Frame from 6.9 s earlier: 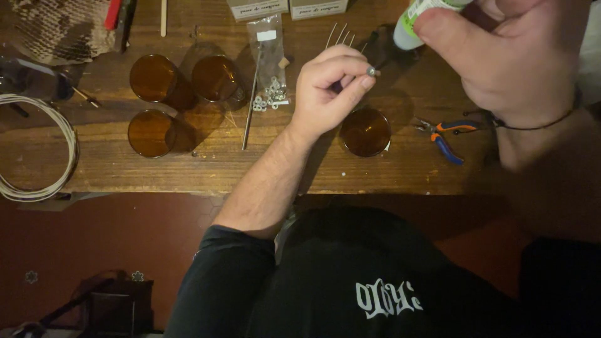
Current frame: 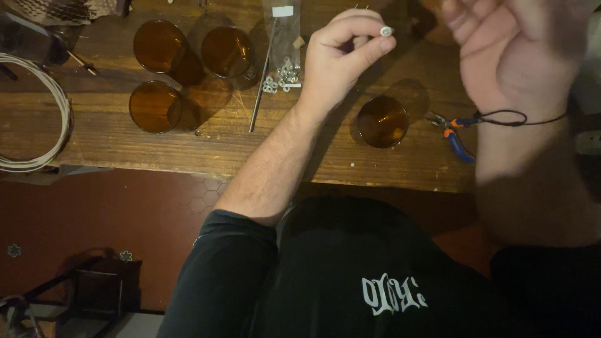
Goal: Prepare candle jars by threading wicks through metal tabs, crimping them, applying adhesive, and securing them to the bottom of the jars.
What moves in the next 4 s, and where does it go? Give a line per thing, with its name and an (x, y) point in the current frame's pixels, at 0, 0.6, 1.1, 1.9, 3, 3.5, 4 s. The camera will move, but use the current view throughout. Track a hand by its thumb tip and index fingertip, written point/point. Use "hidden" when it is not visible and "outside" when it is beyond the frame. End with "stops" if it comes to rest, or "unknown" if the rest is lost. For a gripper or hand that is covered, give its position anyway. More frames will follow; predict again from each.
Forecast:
small glue bottle with black cap: hidden (466, 35) (463, 70) stops
wick with metal tab: (386, 33) (380, 42) (361, 30) (269, 52) hidden hidden hidden
metal straw: (261, 83) (261, 83) (261, 83) (257, 96) (461, 41) (451, 1) (442, 20)
left hand: (393, 43)/(387, 35) (387, 38)/(384, 27) (367, 22)/(358, 11) (281, 63)/(271, 55) unknown
right hand: outside (456, 54)/(487, 12) (453, 89)/(482, 47) (259, 142)/(247, 131) (512, 13)/(518, 18) (448, 10)/(462, 17) (446, 25)/(450, 35)

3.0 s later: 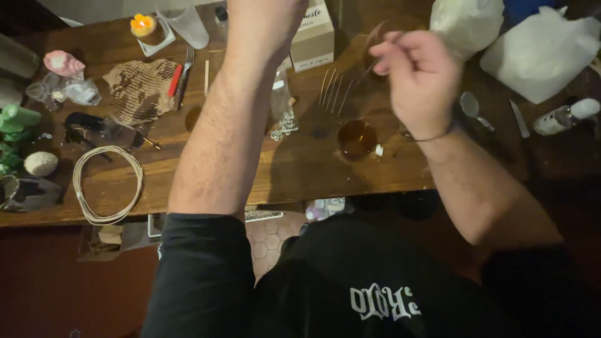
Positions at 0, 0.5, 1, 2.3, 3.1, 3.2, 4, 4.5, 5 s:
wick with metal tab: hidden hidden hidden (380, 108) (387, 129) (391, 128) (405, 132) (382, 118) (380, 105)
metal straw: (374, 64) (364, 46) (364, 57) (396, 117) (394, 134) (395, 134) (414, 139) (389, 143) (383, 136)
amber glass jar: (357, 139) (357, 139) (357, 139) (357, 139) hidden hidden (359, 135) (345, 97) (333, 94)
right hand: (387, 42)/(388, 44) (360, 51)/(368, 52) (363, 58)/(367, 62) (402, 122)/(398, 115) (395, 135)/(391, 140) (397, 135)/(394, 139) (413, 141)/(417, 146) (390, 142)/(386, 146) (382, 130)/(378, 140)

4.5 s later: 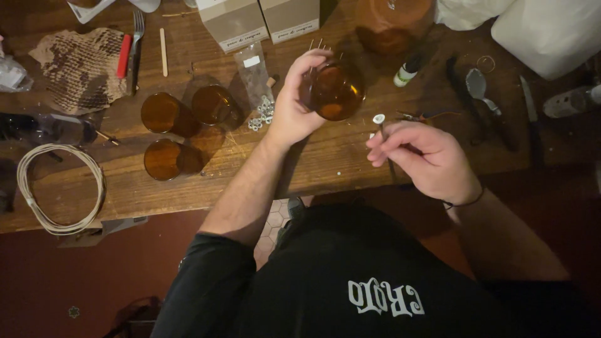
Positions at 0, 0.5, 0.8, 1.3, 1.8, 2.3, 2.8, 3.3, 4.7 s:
wick with metal tab: (379, 119) (377, 103) (345, 100) (324, 92) (327, 81) hidden hidden hidden hidden
metal straw: (387, 153) (381, 144) (379, 156) (381, 148) (377, 139) (370, 133) (364, 135) (362, 135) (356, 133)
amber glass jar: (333, 89) (317, 84) (316, 84) (320, 88) (324, 88) (324, 95) (323, 96) (321, 95) (335, 131)
left hand: (340, 105)/(324, 62) (322, 102)/(303, 58) (316, 97)/(296, 58) (316, 95)/(295, 61) (324, 94)/(301, 64) (328, 101)/(304, 70) (326, 100)/(305, 73) (327, 104)/(306, 74) (331, 150)/(337, 110)
right hand: (388, 149)/(384, 154) (378, 133)/(374, 147) (357, 144)/(358, 142) (359, 125)/(342, 114) (346, 112)/(352, 116) (350, 100)/(351, 109) (344, 96)/(346, 105) (344, 99)/(348, 104) (347, 132)/(352, 133)

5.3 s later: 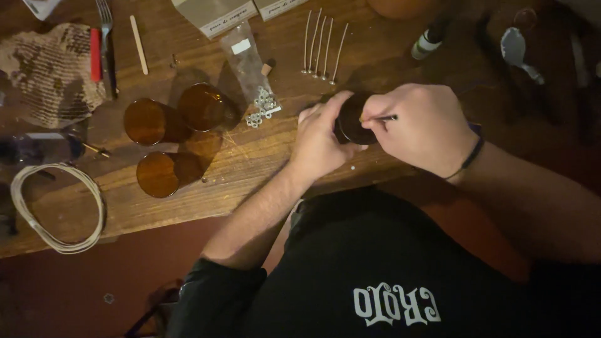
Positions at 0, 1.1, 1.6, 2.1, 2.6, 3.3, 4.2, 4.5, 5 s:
metal straw: (381, 118) (394, 104) (389, 105) (390, 107) (392, 111) (392, 111) (384, 112) (389, 110) (387, 107)
amber glass jar: (355, 120) (362, 118) (363, 118) (362, 117) (362, 118) (362, 118) (369, 120) stops
left hand: (363, 151)/(353, 96) (358, 143)/(353, 95) (364, 149)/(353, 95) (365, 148)/(354, 96) (365, 148)/(354, 96) (364, 152)/(353, 94) (366, 154)/(348, 91) (370, 165)/(358, 133) (340, 154)/(340, 151)
right hand: (372, 117)/(368, 123) (371, 114)/(369, 109) (376, 110)/(370, 109) (377, 111)/(370, 114) (379, 112)/(370, 115) (376, 111)/(372, 114) (379, 119)/(373, 109) (383, 114)/(378, 111) (383, 111)/(377, 112)

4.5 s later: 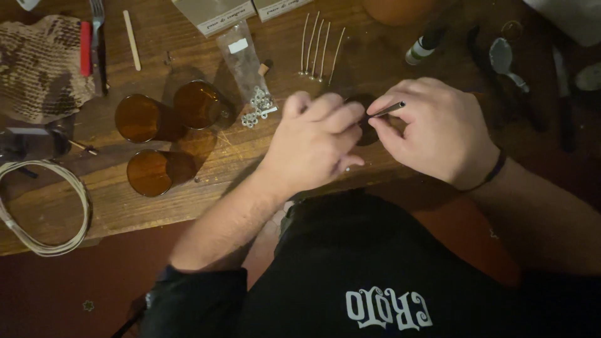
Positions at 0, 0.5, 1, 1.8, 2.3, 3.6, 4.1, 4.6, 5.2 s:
metal straw: (384, 112) (382, 109) (381, 110) (394, 90) hidden (495, 134) (490, 138) (465, 140) (458, 128)
left hand: (366, 166)/(354, 134) (335, 155)/(335, 152) (335, 155)/(335, 153) (339, 160)/(341, 149) (327, 144)/(325, 156) (367, 125)/(375, 119) (362, 120)/(363, 94) (329, 197)/(308, 216) (262, 150)/(258, 146)
right hand: (378, 116)/(373, 113) (379, 113)/(373, 114) (382, 113)/(374, 114) (386, 105)/(384, 106) unknown

